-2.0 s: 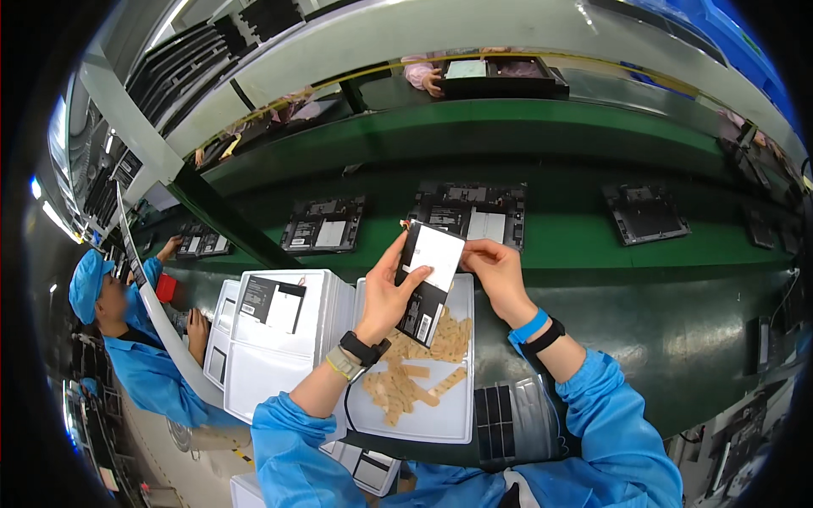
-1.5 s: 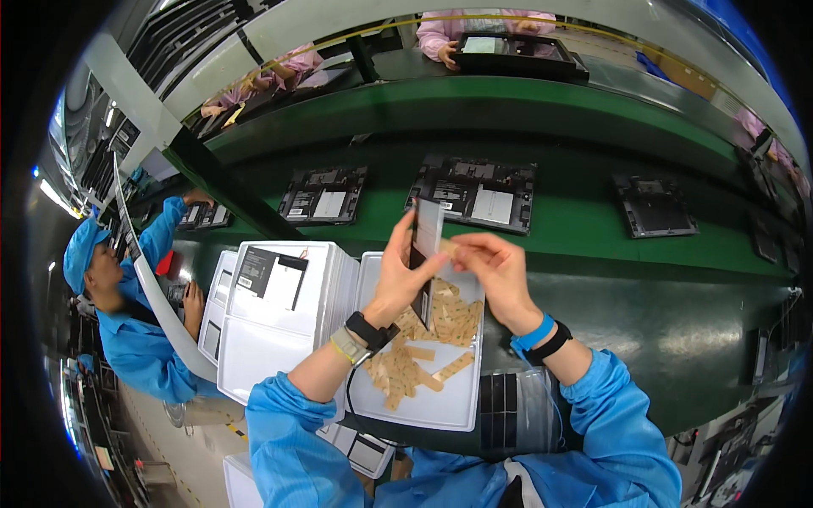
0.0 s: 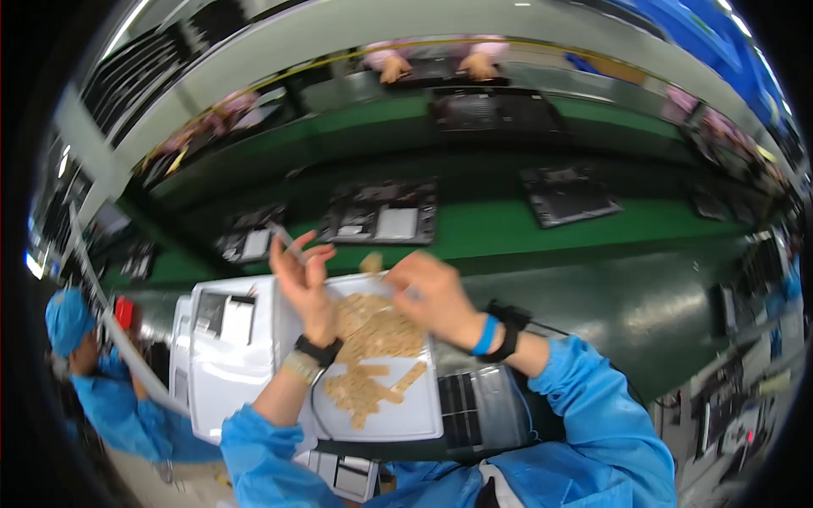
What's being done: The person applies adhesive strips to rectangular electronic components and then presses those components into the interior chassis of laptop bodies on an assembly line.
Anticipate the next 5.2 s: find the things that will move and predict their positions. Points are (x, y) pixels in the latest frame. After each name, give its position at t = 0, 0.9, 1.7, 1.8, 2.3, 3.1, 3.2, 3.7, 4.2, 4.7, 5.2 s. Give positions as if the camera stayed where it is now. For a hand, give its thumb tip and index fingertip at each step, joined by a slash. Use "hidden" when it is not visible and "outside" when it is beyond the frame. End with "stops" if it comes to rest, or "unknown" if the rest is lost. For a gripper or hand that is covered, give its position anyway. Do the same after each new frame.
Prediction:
flat black battery with white label: (290, 245) (490, 237) (562, 197) (557, 197) (511, 215) (500, 221) (496, 222) (425, 223) stops
flat black battery with white label: (225, 316) (225, 316) (225, 316) (225, 316) (225, 316) (225, 316) (225, 316) (225, 316) (231, 318) (228, 288) (346, 269)
open black laptop chassis: (569, 194) (518, 206) (508, 212) (508, 212) (508, 212) (491, 209) (488, 210) (423, 216) stops
left hand: (315, 252)/(282, 227) (479, 265)/(476, 192) (510, 231)/(514, 204) (510, 230)/(514, 202) (481, 248)/(472, 191) (480, 248)/(461, 198) (482, 243)/(465, 198) (471, 239)/(449, 203) (236, 335)/(228, 291) (239, 285)/(209, 259) (346, 254)/(328, 231)
right hand: (397, 295)/(390, 283) (557, 217)/(574, 207) (578, 203)/(584, 186) (573, 203)/(579, 185) (525, 210)/(525, 191) (515, 244)/(518, 200) (507, 247)/(505, 207) (496, 242)/(497, 206) (464, 245)/(455, 216) (397, 257)/(386, 240) (386, 231)/(381, 221)

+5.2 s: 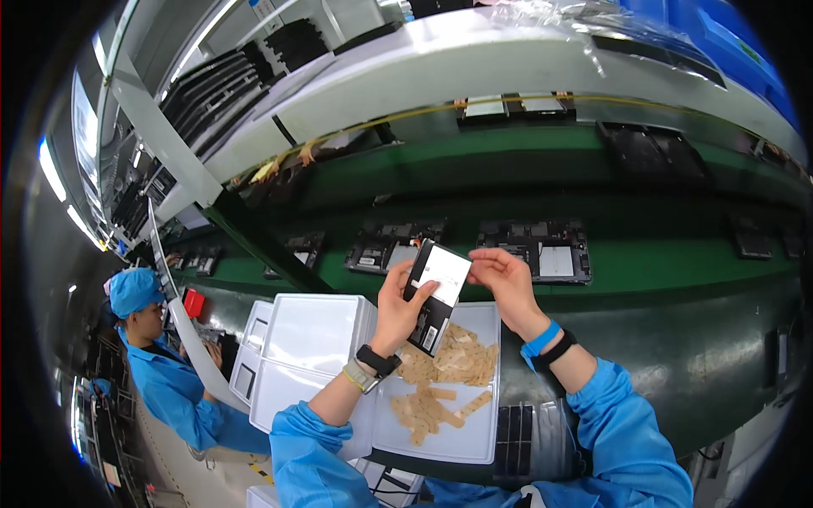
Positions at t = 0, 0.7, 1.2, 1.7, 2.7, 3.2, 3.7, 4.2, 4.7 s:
flat black battery with white label: (432, 295) (432, 292) (419, 287) (396, 277) (366, 275) (380, 280) (406, 266) (469, 260) (604, 238)
open black laptop chassis: (750, 236) (750, 236) (750, 236) (750, 236) (732, 234) (722, 230) (710, 243) (591, 241) (592, 235)
left hand: (434, 280)/(418, 257) (453, 297)/(418, 257) (437, 279)/(402, 257) (401, 262)/(384, 254) (357, 255)/(372, 255) (366, 261)/(379, 270) (381, 259)/(394, 261) (479, 244)/(471, 210) (593, 262)/(615, 197)
right hand: (473, 262)/(469, 252) (453, 287)/(450, 282) (438, 304)/(437, 295) (432, 323)/(427, 313) (723, 241)/(728, 251) (717, 236)/(721, 250) (664, 221)/(665, 219) (559, 241)/(550, 252) (632, 235)/(635, 202)

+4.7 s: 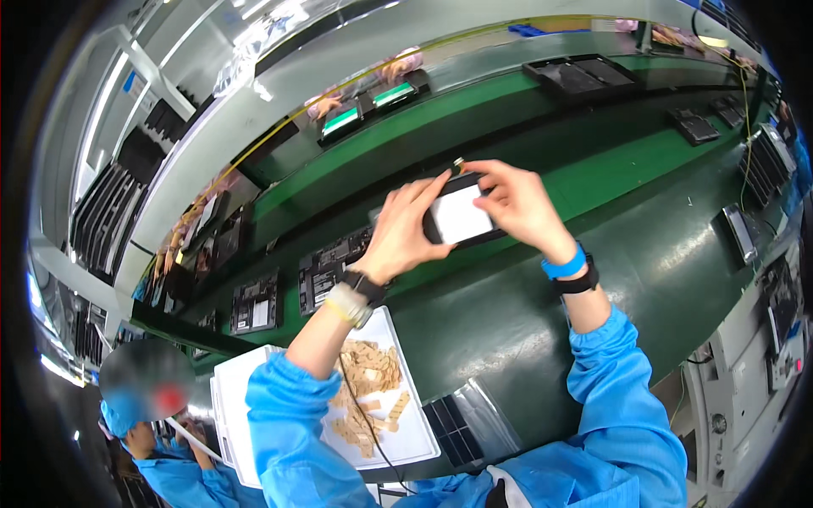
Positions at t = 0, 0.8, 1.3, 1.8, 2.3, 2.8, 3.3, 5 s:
flat black battery with white label: (445, 216) (446, 227) (437, 231) (432, 235) (425, 241) (416, 246) (397, 252) (310, 332)
open black laptop chassis: (432, 216) (432, 216) (432, 216) (419, 225) (408, 233) (402, 239) (390, 245) (316, 319)
white plastic two-compartment tray: (244, 413) (244, 413) (244, 413) (244, 413) (244, 413) (244, 413) (244, 413) outside
left hand: (449, 241)/(445, 168) (442, 246)/(427, 210) (430, 263)/(409, 212) (426, 263)/(402, 216) (434, 260)/(408, 222) (430, 260)/(408, 227) (384, 263)/(352, 231) outside
right hand: (481, 197)/(471, 163) (477, 206)/(470, 186) (467, 224)/(459, 193) (468, 247)/(451, 196) (452, 254)/(444, 212) (445, 258)/(438, 218) (430, 261)/(420, 223) (453, 222)/(443, 210)

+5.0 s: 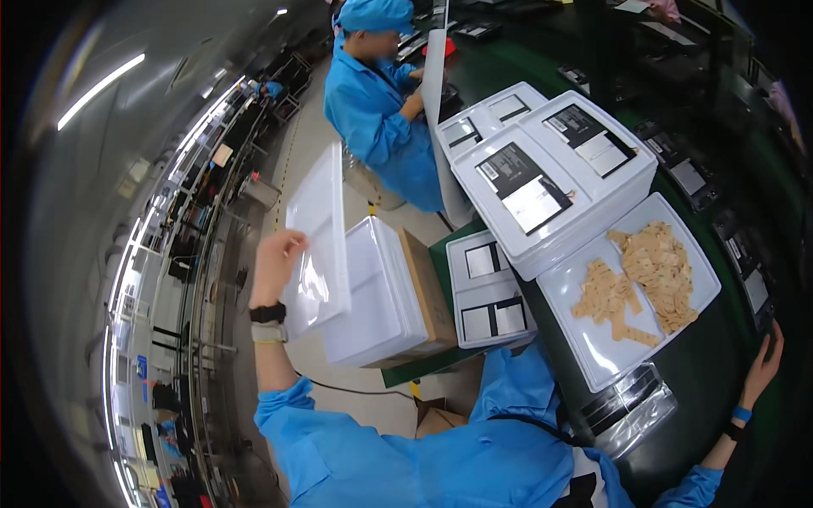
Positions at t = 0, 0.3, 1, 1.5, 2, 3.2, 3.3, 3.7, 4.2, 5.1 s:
flat black battery with white label: (523, 188) (523, 188) (523, 188) (523, 188) (521, 198) (695, 239) (699, 236) (697, 235) (694, 222) (667, 158)
white plastic two-compartment tray: (318, 241) (352, 287) (356, 290) (359, 292) (470, 225) stops
left hand: (303, 241)/(302, 235) (341, 286)/(341, 279) (333, 287)/(337, 283) (341, 294)/(341, 286) (505, 210)/(533, 165) (711, 232)/(714, 199) (713, 226)/(713, 194) (709, 254)/(715, 199) (715, 238)/(704, 184) (679, 141)/(682, 144)
right hand: (769, 334)/(776, 319) (770, 337)/(776, 322) (768, 340)/(774, 325) (768, 339)/(774, 324) (770, 341)/(776, 329) (741, 251)/(743, 240) (734, 252)/(735, 243) (720, 247)/(722, 240) (706, 246)/(707, 239) (701, 281)/(705, 269)

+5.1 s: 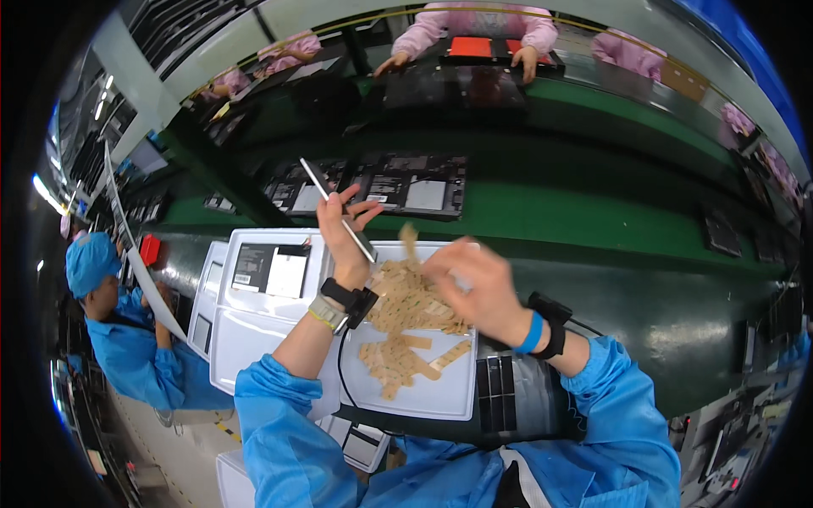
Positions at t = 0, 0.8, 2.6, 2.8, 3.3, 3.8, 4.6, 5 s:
flat black battery with white label: (338, 211) (327, 222) (488, 175) (539, 192) (644, 204) (621, 187) (583, 196) (580, 196)
open black laptop chassis: (720, 229) (714, 228) (574, 186) (562, 187) (562, 187) (562, 187) (562, 187) (550, 187)
left hand: (330, 193)/(340, 185) (342, 202)/(349, 187) (512, 190)/(499, 133) (534, 215)/(550, 148) (562, 209)/(557, 170) (569, 211)/(572, 187) (539, 215)/(546, 159) (533, 213)/(540, 161)
right hand: (442, 277)/(434, 268) (690, 231)/(710, 233) (537, 190)/(540, 194) (566, 198)/(553, 196) (646, 207)/(657, 188) (633, 199)/(646, 182) (585, 197)/(591, 175) (575, 217)/(587, 177)

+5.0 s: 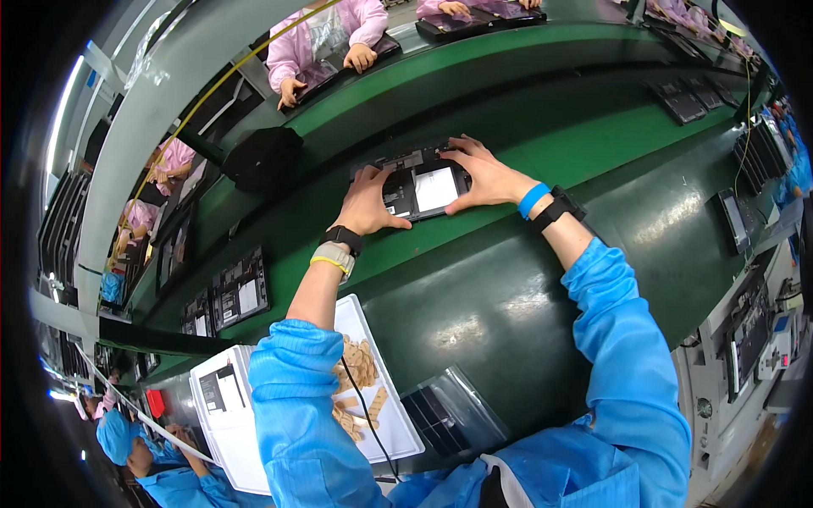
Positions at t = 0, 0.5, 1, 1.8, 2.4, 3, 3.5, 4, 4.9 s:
flat black battery with white label: (420, 193) (398, 205) (369, 220) (256, 302) stops
flat black battery with white label: (222, 390) (222, 390) (222, 390) (224, 392) (289, 330) (285, 326) (277, 326) (264, 327) (240, 329)
open black laptop chassis: (414, 183) (401, 190) (386, 197) (287, 264) stops
tan adhesive backing strip: hidden hidden hidden hidden hidden hidden hidden (296, 345) (301, 374)
left hand: (406, 223)/(390, 165) (402, 231)/(378, 180) (404, 222)/(371, 187) (236, 396)/(209, 363) (287, 311)/(268, 290) (276, 309)/(264, 295) (280, 311)/(264, 293) (253, 310)/(255, 294) (216, 316)/(240, 297)
right hand: (451, 200)/(444, 152) (446, 212)/(434, 158) (427, 213)/(416, 177) (398, 222)/(397, 179) (301, 286)/(293, 271) (296, 313)/(293, 303) (303, 314)/(298, 308) (305, 335)/(297, 325) (338, 374)/(321, 373)

